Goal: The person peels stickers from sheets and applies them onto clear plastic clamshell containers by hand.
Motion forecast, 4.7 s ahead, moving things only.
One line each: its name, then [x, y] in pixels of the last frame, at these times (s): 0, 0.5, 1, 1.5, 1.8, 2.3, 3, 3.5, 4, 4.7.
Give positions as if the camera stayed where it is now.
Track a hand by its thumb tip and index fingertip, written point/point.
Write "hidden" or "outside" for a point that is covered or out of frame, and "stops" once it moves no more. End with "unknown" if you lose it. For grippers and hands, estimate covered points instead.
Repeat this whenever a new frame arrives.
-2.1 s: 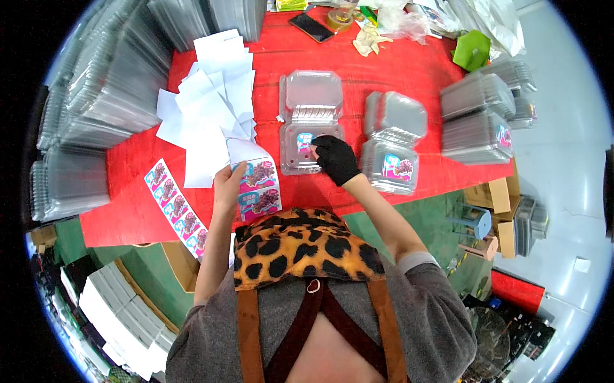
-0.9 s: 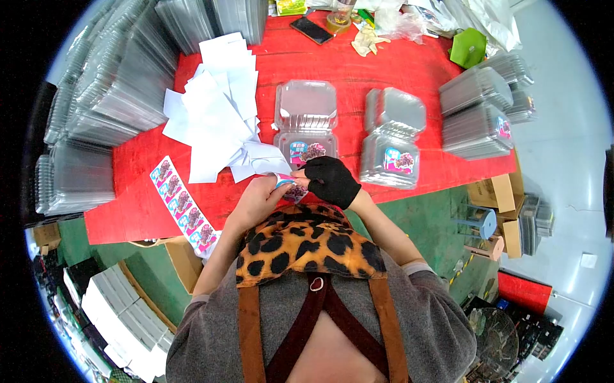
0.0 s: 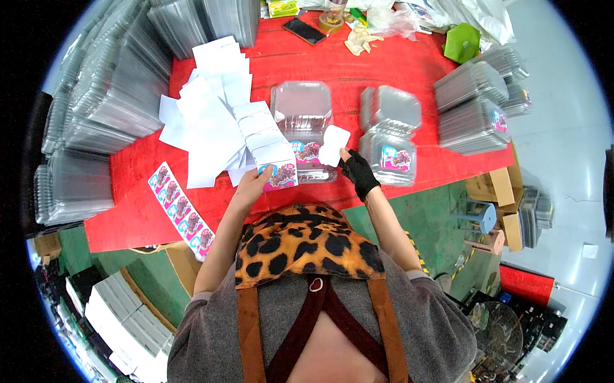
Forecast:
sticker sheet with white backing: [266, 146] [257, 130] [260, 127] [262, 128] [262, 128] [258, 139] [277, 131] [289, 116] [276, 123] [272, 135]
clear plastic clamshell container: [303, 131] [307, 134] [305, 133] [305, 133] [305, 134] [304, 129] [306, 117] stops
pink and blue fruit sticker: [333, 146] [318, 169] [303, 155] [305, 155] [303, 155] [304, 148] hidden hidden hidden hidden
pink and blue fruit sticker: [278, 175] [261, 142] [269, 145] [273, 148] [272, 148] [268, 162] [281, 162] [294, 147] [295, 143] [291, 151]
left hand: [271, 166]/[275, 173] [249, 141]/[268, 140] [256, 141]/[274, 140] [261, 144]/[273, 142] [261, 145]/[273, 143] [252, 155]/[258, 153] [268, 153]/[275, 152] [275, 159]/[281, 158] [289, 169]/[291, 164] [275, 159]/[281, 156]
right hand: [341, 149]/[336, 151] [328, 182]/[323, 173] [303, 172]/[302, 161] [333, 170]/[339, 166] [339, 170]/[339, 168] [342, 161]/[334, 162] [303, 174]/[300, 158] [317, 155]/[309, 147] [297, 166]/[300, 162] [307, 144]/[306, 145]

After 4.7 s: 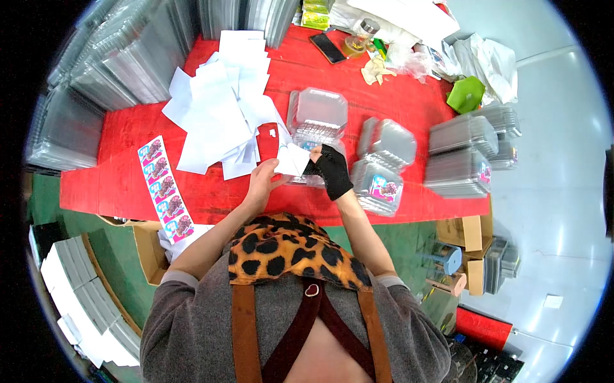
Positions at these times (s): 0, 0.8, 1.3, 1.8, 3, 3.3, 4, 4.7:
sticker sheet with white backing: [280, 139] [284, 138] [353, 121] [305, 112] [303, 105] [301, 105] [290, 103] [294, 99]
clear plastic clamshell container: [318, 132] [318, 132] [335, 122] [348, 121] [338, 126] [336, 126] [331, 117] [329, 113]
pink and blue fruit sticker: [295, 159] [321, 150] [410, 156] [389, 152] [357, 159] [351, 157] [354, 164] [336, 155]
left hand: [278, 162]/[283, 161] [286, 155]/[294, 158] [293, 144]/[292, 143] [308, 138]/[320, 147] [307, 120]/[315, 119] [303, 121]/[312, 121] [288, 123]/[303, 125] [290, 116]/[305, 120]
right hand: [311, 156]/[310, 157] [310, 161]/[309, 165] [377, 166]/[370, 166] [335, 158]/[335, 152] [332, 163]/[329, 153] [327, 163]/[326, 157] [328, 159]/[328, 151] [307, 166]/[308, 158]

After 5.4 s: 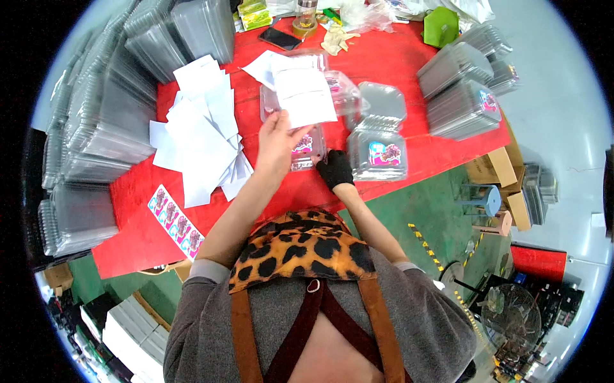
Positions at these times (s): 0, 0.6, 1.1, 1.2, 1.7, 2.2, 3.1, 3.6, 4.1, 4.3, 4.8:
sticker sheet with white backing: [298, 90] [371, 126] [369, 146] [338, 140] [273, 123] [264, 106] [200, 137] stops
sticker sheet with pink labels: [176, 222] [176, 222] [176, 222] [176, 222] [176, 222] [176, 222] [176, 222] [177, 231] [170, 236] [156, 223] [258, 196]
clear plastic clamshell container: [331, 96] [387, 118] [380, 128] [380, 128] [380, 128] [380, 128] hidden hidden hidden hidden hidden
clear plastic clamshell container: [299, 129] [299, 129] [299, 129] [299, 129] [280, 122] [271, 127] [385, 103] [379, 130] stops
pink and blue fruit sticker: [301, 145] [301, 145] [301, 145] [301, 145] [283, 140] [269, 122] [386, 131] [386, 152] stops
pink and blue fruit sticker: hidden hidden hidden hidden hidden hidden [156, 204] [155, 207] [148, 212] [136, 201] [260, 180]
left hand: [282, 109]/[295, 111] [365, 152]/[364, 160] [353, 166]/[355, 176] [312, 153]/[315, 154] [251, 154]/[251, 158] [219, 135]/[227, 137] [166, 210]/[150, 222] [165, 210]/[147, 223] [154, 217]/[148, 226] [147, 207]/[148, 208] [269, 187]/[276, 186]
right hand: [315, 159]/[325, 159] [319, 169]/[322, 165] [316, 167]/[317, 161] [314, 162]/[315, 156] [316, 156]/[315, 151] [317, 123]/[302, 134] [415, 136]/[406, 125] [416, 151]/[419, 147] [419, 150]/[424, 146] [419, 147]/[426, 140] [279, 189]/[267, 172]

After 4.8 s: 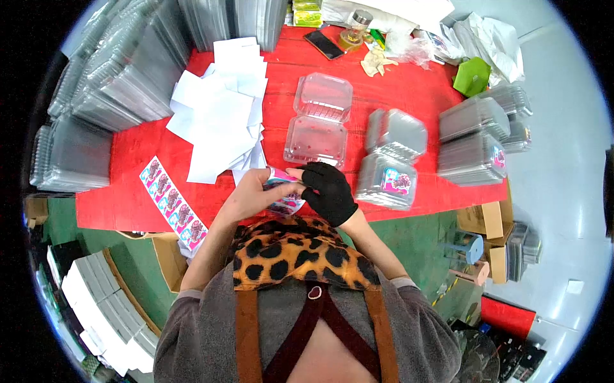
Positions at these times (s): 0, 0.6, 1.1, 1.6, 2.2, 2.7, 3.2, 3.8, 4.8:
sticker sheet with pink labels: [283, 191] [262, 166] [267, 159] [273, 166] [274, 167] [256, 157] [269, 145] [309, 160] [290, 184]
clear plastic clamshell container: [319, 120] [319, 120] [319, 120] [319, 120] [310, 133] [306, 132] [410, 143] [394, 154] [394, 154]
pink and blue fruit sticker: [282, 176] [348, 134] [312, 138] [307, 157] [305, 145] [299, 155] [404, 170] [396, 177] [396, 177]
pink and blue fruit sticker: hidden [262, 174] [265, 164] [271, 169] [269, 168] [241, 142] [263, 141] [305, 164] [290, 181]
left hand: [292, 185]/[297, 186] [259, 169]/[260, 170] [260, 158]/[263, 158] [264, 162]/[265, 163] [261, 159]/[264, 160] [239, 155]/[245, 150] [257, 161]/[263, 159] [298, 187]/[302, 186] [290, 181]/[287, 188]
right hand: [298, 190]/[293, 171] [346, 132]/[346, 127] [315, 147]/[315, 141] [330, 167]/[337, 160] [344, 158]/[331, 165] [319, 169]/[325, 159] [426, 178]/[424, 166] [313, 189]/[312, 170] [300, 192]/[300, 181]

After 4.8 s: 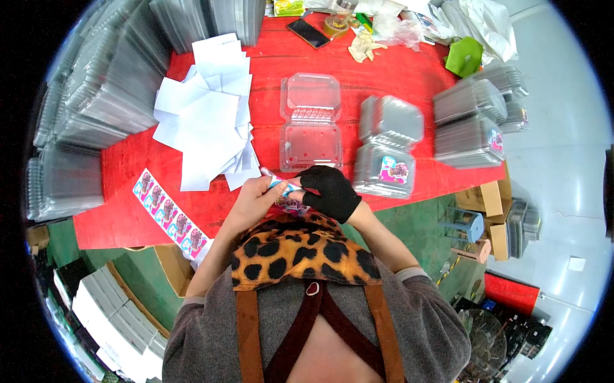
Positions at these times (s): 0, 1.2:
sticker sheet with pink labels: [285, 191] [271, 174]
pink and blue fruit sticker: [284, 185] [305, 147]
left hand: [284, 185]/[282, 191] [260, 161]/[264, 170]
right hand: [296, 196]/[295, 184] [310, 161]/[307, 151]

